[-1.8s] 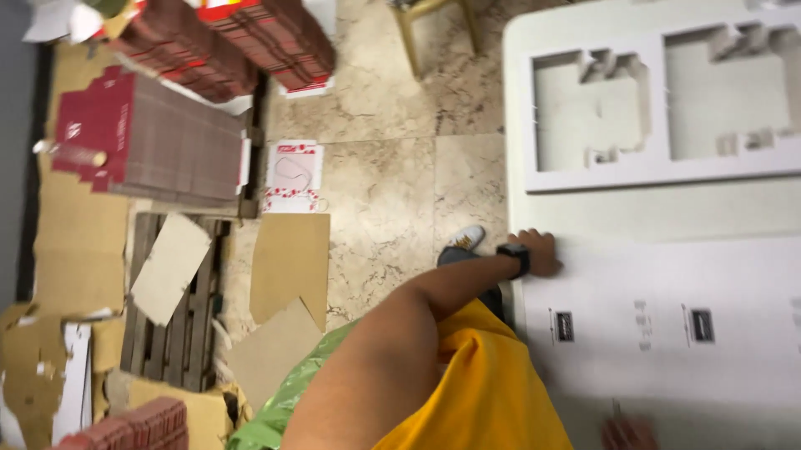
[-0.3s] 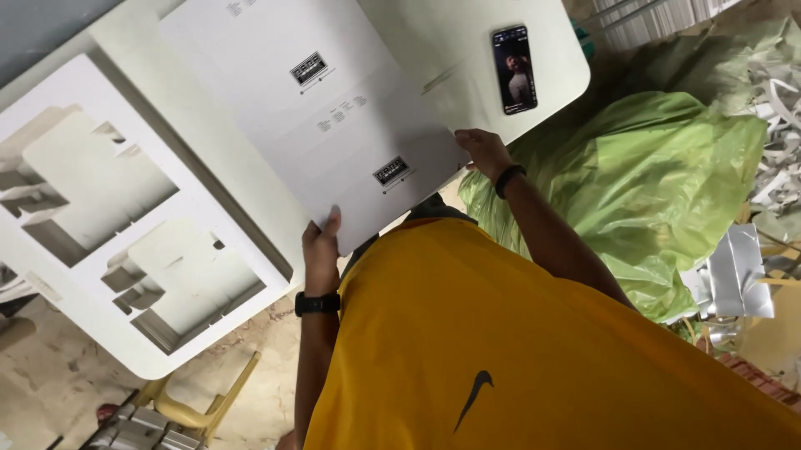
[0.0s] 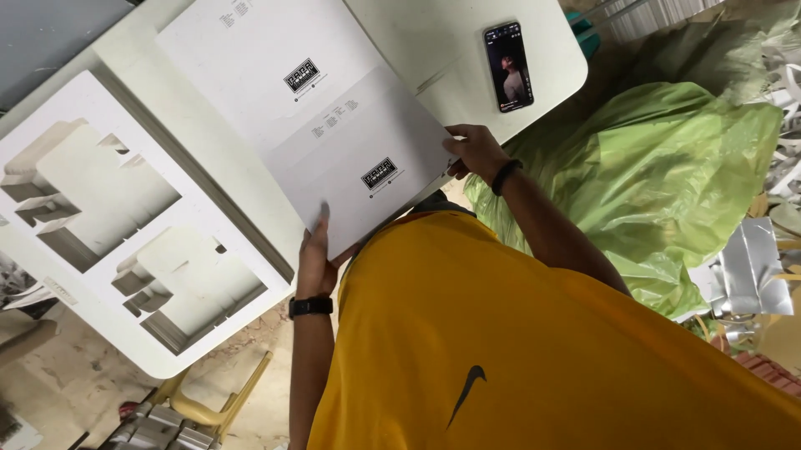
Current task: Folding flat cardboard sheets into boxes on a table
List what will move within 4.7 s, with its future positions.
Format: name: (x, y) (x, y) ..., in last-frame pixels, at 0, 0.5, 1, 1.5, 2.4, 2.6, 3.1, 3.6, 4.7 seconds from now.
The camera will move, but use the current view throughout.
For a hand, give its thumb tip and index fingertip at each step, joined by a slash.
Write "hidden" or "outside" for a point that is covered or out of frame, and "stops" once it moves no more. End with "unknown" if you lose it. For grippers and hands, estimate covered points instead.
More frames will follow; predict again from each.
stack of white printed cardboard sheets: (317, 103) (313, 101) (329, 113) (326, 131) (345, 112) (324, 93) (333, 114) (355, 159) (318, 119)
left hand: (326, 211)/(323, 213) (316, 212)/(313, 216) (327, 231)/(327, 236) (312, 237)/(320, 237) (304, 178)/(290, 174) (282, 159)/(289, 175) (282, 158)/(290, 155) (307, 206)/(284, 196) (354, 254)/(309, 236)
right hand: (443, 141)/(444, 131) (420, 119)/(420, 130) (422, 156)/(427, 156) (423, 147)/(409, 129) (394, 76)/(404, 79) (372, 58)/(410, 67) (389, 65)/(397, 70) (419, 112)/(409, 100) (438, 205)/(434, 144)

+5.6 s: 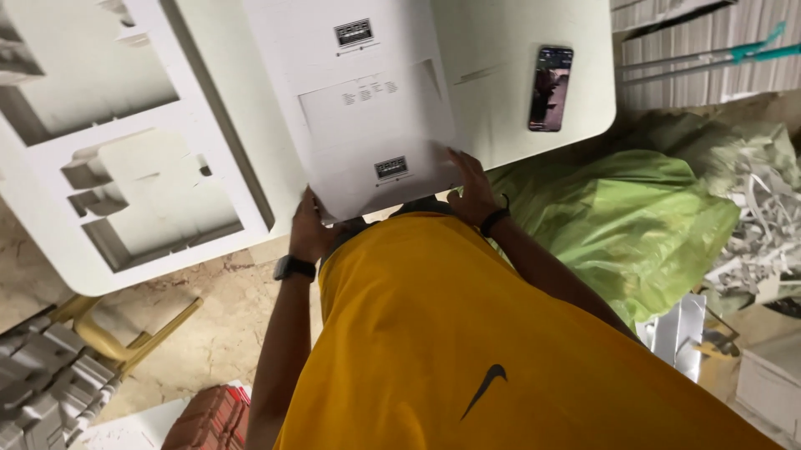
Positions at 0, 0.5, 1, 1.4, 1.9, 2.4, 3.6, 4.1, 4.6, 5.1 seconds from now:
stack of white printed cardboard sheets: (360, 65) (365, 71) (356, 62) (351, 57) (353, 57) (354, 62) (358, 74) (352, 96) stops
left hand: (347, 221)/(309, 184) (327, 136)/(301, 141) (328, 134)/(303, 140) (313, 126)/(294, 140) (314, 136)/(299, 150) (313, 134)/(298, 145) (338, 196)/(326, 212) (314, 212)/(310, 228) (358, 195)/(363, 204) (361, 196)/(367, 218)
right hand: (452, 194)/(447, 150) (416, 163)/(415, 153) (327, 144)/(338, 155) (315, 125)/(328, 142) (311, 126)/(326, 139) (310, 126)/(329, 139) (310, 133)/(330, 141) (361, 140)/(374, 146) (372, 201)/(344, 131) (378, 190)/(344, 129)

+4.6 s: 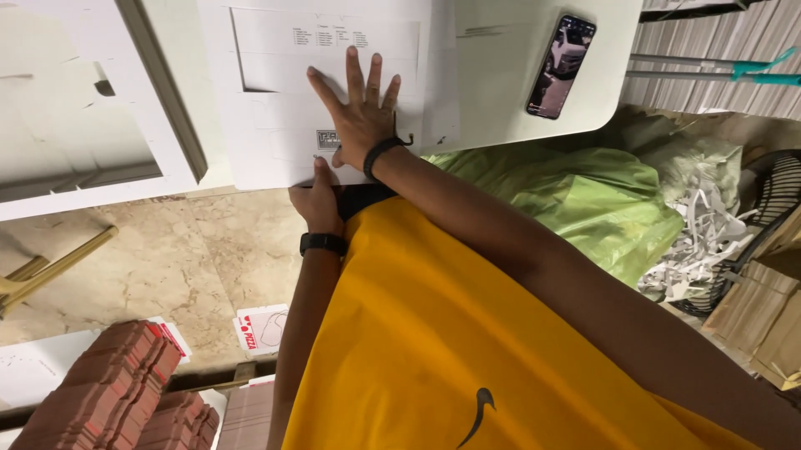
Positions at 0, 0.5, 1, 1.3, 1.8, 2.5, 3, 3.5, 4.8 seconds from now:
stack of white printed cardboard sheets: (332, 27) (334, 31) (334, 30) (341, 36) (343, 34) (342, 13) (334, 6) stops
left hand: (321, 157)/(326, 168) (324, 159)/(329, 188) (317, 164)/(316, 168) (285, 172)/(281, 165) (304, 176)/(304, 171) (298, 154)/(265, 159) (320, 155)/(264, 148) (320, 155)/(253, 139) (317, 158)/(248, 128)
right hand: (337, 165)/(313, 70) (347, 154)/(313, 68) (344, 157)/(313, 67) (327, 161)/(325, 78) (319, 162)/(334, 71) (327, 159)/(336, 73) (505, 120)/(521, 100) (584, 98)/(605, 81) (596, 71)/(626, 74)

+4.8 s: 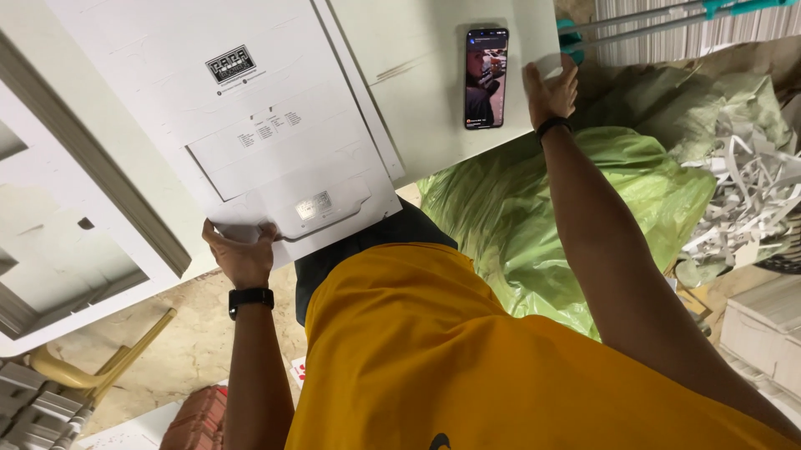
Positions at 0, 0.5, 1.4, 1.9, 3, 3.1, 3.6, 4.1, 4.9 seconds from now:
stack of white printed cardboard sheets: (253, 100) (241, 109) (233, 112) (234, 111) (236, 111) (237, 112) (236, 111) (238, 112) (237, 126)
right hand: (529, 68)/(565, 59) (516, 51)/(565, 37) (490, 43)/(543, 24) (488, 44)/(540, 26) (490, 43)/(542, 26) (502, 39)/(540, 27) (511, 41)/(540, 25) (499, 112)/(534, 68) (509, 106)/(530, 74)

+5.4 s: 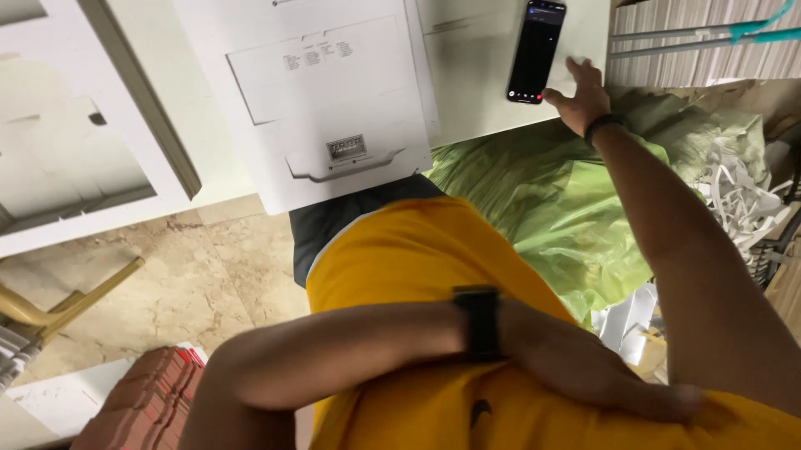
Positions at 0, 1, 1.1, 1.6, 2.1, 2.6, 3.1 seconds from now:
left hand: (609, 352)/(596, 361) (676, 367)/(675, 402) (683, 377)/(680, 412) (395, 166)/(401, 164) (242, 148)/(205, 144) (272, 144)/(239, 141) (272, 144)/(235, 144)
right hand: (544, 92)/(570, 59) (551, 90)/(572, 60) (555, 85)/(574, 59) (513, 98)/(561, 59) (511, 94)/(562, 56) (510, 93)/(562, 55) (546, 75)/(566, 57)

